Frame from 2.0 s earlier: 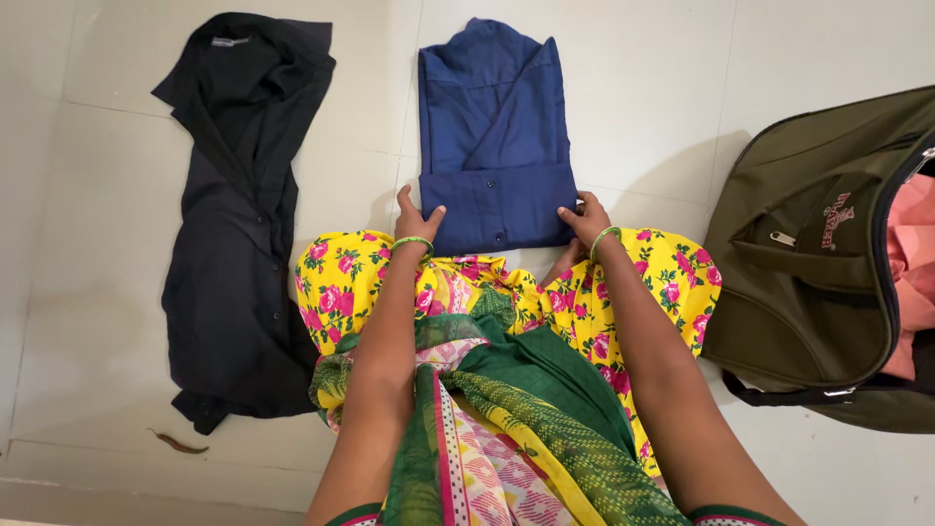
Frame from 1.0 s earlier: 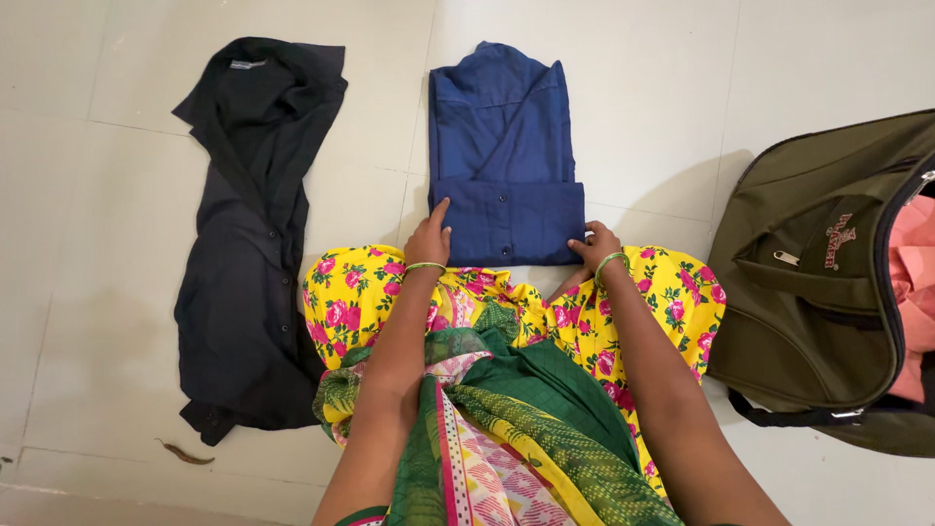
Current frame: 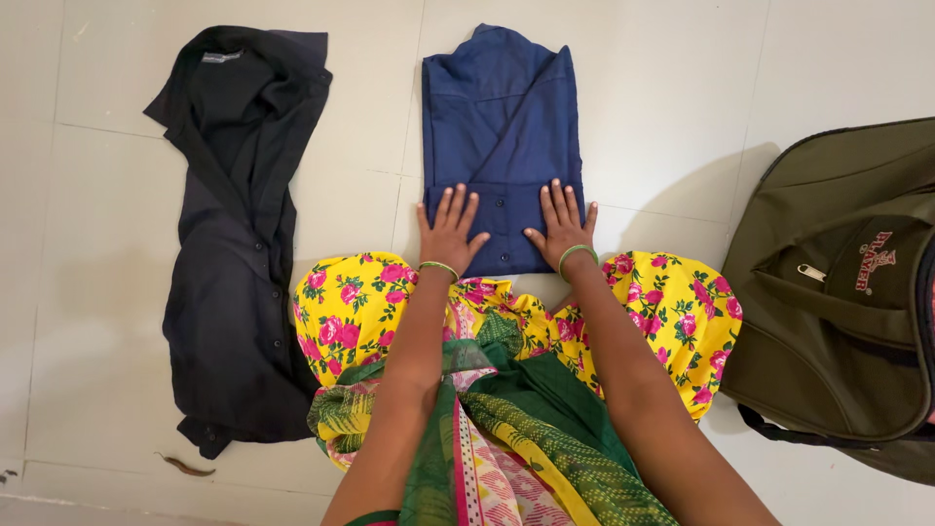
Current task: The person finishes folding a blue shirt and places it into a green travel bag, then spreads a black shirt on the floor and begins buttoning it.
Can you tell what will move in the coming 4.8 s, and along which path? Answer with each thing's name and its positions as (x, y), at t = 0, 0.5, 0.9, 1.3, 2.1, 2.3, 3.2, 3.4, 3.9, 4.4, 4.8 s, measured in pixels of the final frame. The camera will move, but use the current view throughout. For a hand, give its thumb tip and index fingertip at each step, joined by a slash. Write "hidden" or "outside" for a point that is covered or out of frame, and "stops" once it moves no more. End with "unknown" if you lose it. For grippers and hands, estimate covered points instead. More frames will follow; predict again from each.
left hand: (488, 235)/(473, 193) (458, 209)/(424, 177) (504, 236)/(491, 191) (456, 225)/(429, 188) (516, 225)/(505, 184) stops
right hand: (525, 231)/(546, 188) (558, 203)/(592, 173) (517, 236)/(530, 192) (545, 232)/(566, 192) (504, 214)/(506, 175) (508, 174)/(517, 134) (460, 160)/(451, 113) (444, 146)/(435, 102) (446, 46)/(444, 45) (432, 60)/(437, 57) (433, 52)/(435, 48)

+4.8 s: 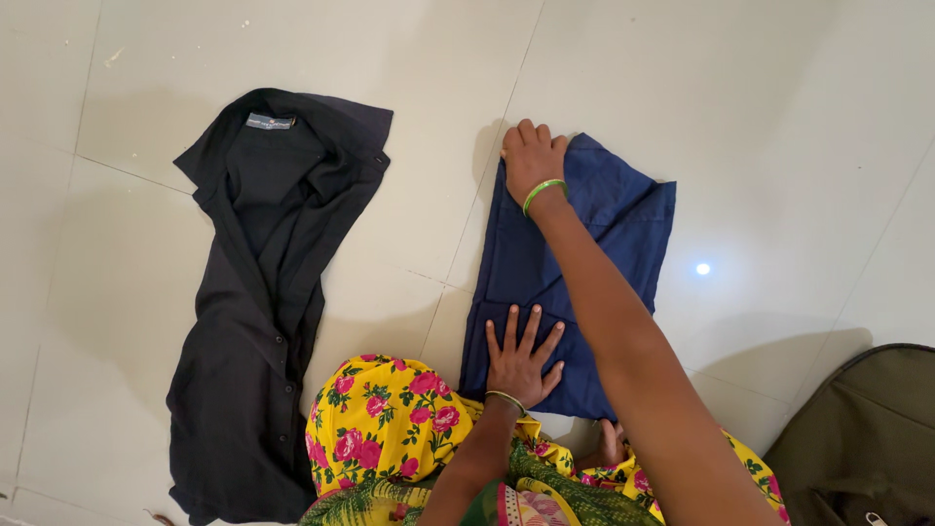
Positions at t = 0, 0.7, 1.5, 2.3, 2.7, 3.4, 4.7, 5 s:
left hand: (559, 364)/(561, 323) (558, 363)/(561, 322) (561, 366)/(562, 324) (559, 363)/(559, 324) (555, 361)/(554, 321) (556, 361)/(556, 321) (566, 362)/(556, 316) (495, 205)/(472, 178)
right hand: (506, 153)/(509, 149) (520, 132)/(523, 128) (527, 138)/(527, 127) (507, 224)/(498, 179) (533, 247)/(534, 196) (608, 197)/(621, 158) (609, 232)/(639, 193) (633, 225)/(668, 190)

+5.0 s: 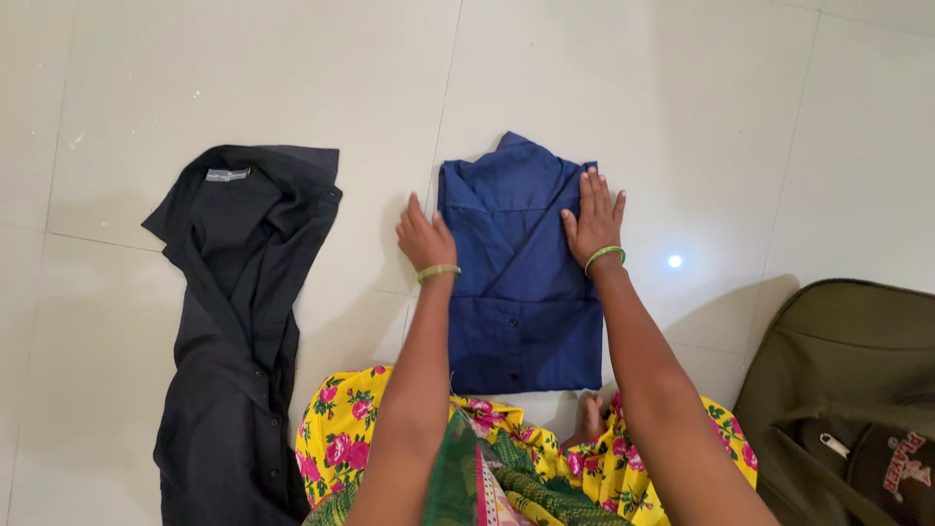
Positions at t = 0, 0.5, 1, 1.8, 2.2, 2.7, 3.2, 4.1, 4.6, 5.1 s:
left hand: (437, 214)/(412, 193) (420, 182)/(416, 182) (417, 175)/(416, 172) (426, 173)/(407, 164) (513, 318)/(498, 279) (512, 321)/(508, 284) (508, 291)/(490, 250) (468, 371)/(461, 318) (459, 357)/(463, 318) (465, 356)/(469, 337)
right hand: (565, 209)/(586, 173) (554, 205)/(589, 164) (553, 203)/(583, 168) (553, 203)/(575, 167) (532, 280)/(549, 240) (522, 308)/(529, 273) (534, 288)/(542, 250) (567, 365)/(572, 323) (586, 361)/(571, 327) (590, 357)/(579, 329)

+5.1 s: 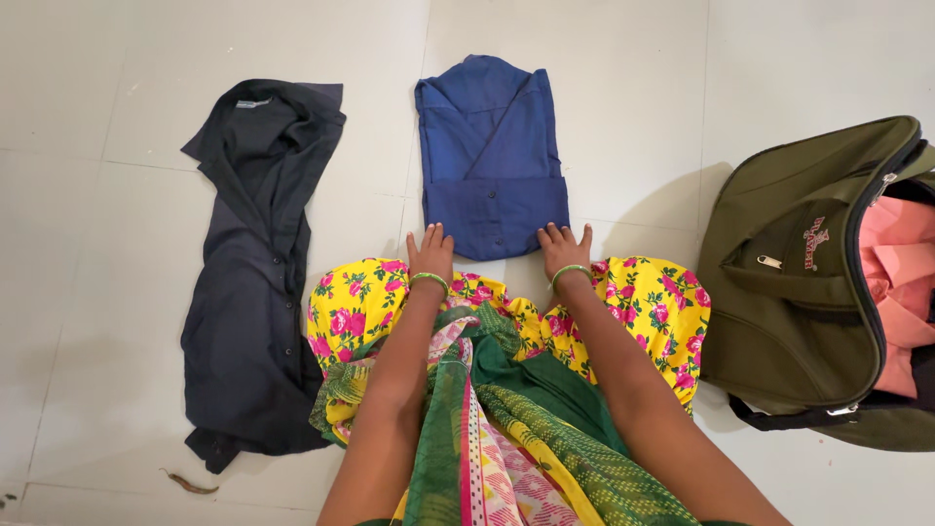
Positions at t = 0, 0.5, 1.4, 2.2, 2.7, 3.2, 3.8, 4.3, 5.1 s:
blue button-up shirt: (491, 161) (503, 182) (503, 206) (504, 185) (505, 188) stops
left hand: (444, 252)/(448, 239) (454, 250)/(456, 243) (445, 223)/(422, 198) (448, 202)/(436, 169) (444, 209)/(424, 187) (442, 242)/(425, 222) (428, 239)/(420, 226) (441, 244)/(427, 247) (426, 239)/(411, 228)
right hand: (553, 248)/(542, 226) (579, 241)/(579, 238) (571, 218)/(577, 212) (571, 202)/(579, 189) (575, 209)/(586, 200) (570, 235)/(584, 213) (582, 240)/(582, 222) (574, 239)/(587, 225) (577, 239)/(584, 230)

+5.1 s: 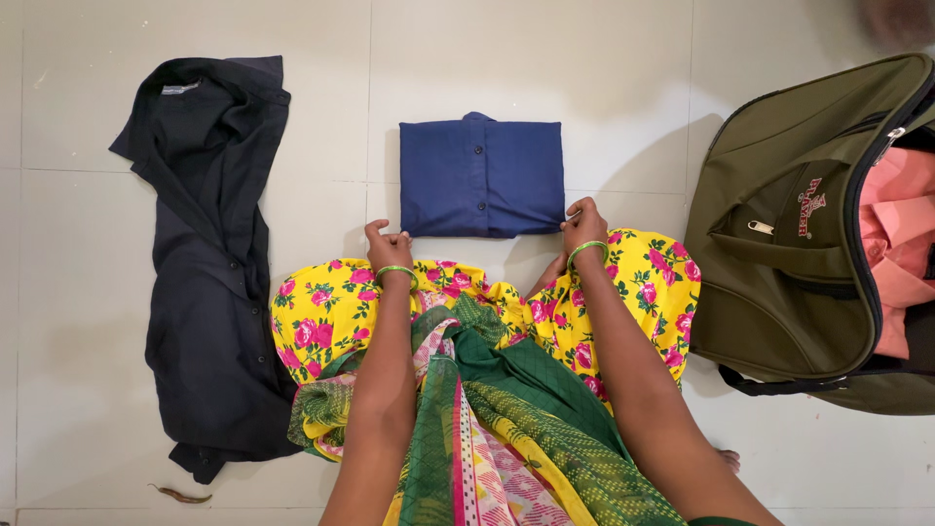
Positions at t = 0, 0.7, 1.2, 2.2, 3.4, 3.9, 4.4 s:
left hand: (403, 234)/(387, 224) (503, 259)/(501, 212) (503, 265)/(513, 234) (508, 275)/(525, 254) (474, 238)/(467, 197) (437, 249)/(430, 207) (408, 238)/(402, 220)
right hand: (567, 224)/(575, 214) (501, 249)/(504, 200) (549, 239)/(555, 206) (511, 216)/(510, 179) (498, 227)/(511, 180) (555, 219)/(582, 191) (490, 254)/(480, 194)

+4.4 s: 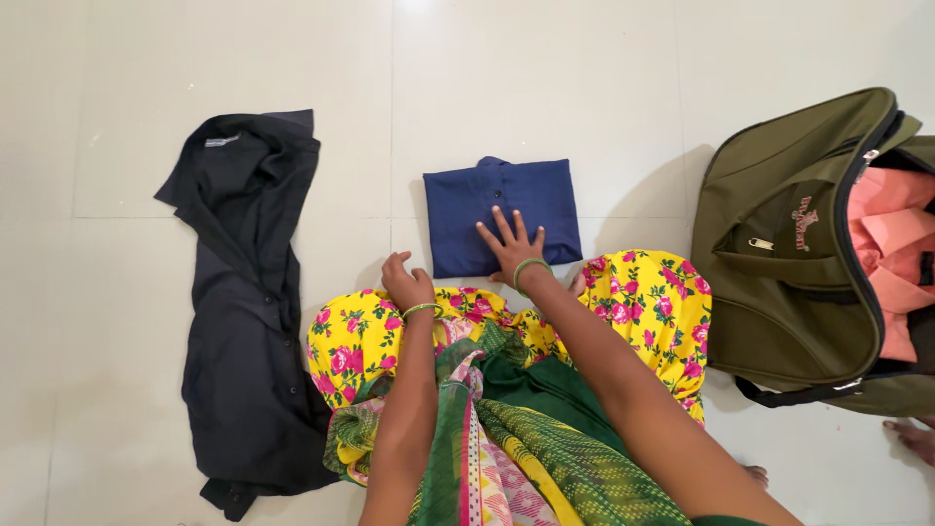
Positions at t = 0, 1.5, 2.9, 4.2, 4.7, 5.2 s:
left hand: (412, 272)/(406, 255) (417, 257)/(418, 257) (471, 224)/(483, 203) (481, 228)/(480, 219) (485, 213)/(486, 212) (499, 222)/(493, 219)
right hand: (491, 281)/(478, 225) (525, 258)/(521, 252) (497, 223)/(489, 205) (499, 234)/(508, 218) (503, 229)/(510, 223) (519, 234)/(521, 233)

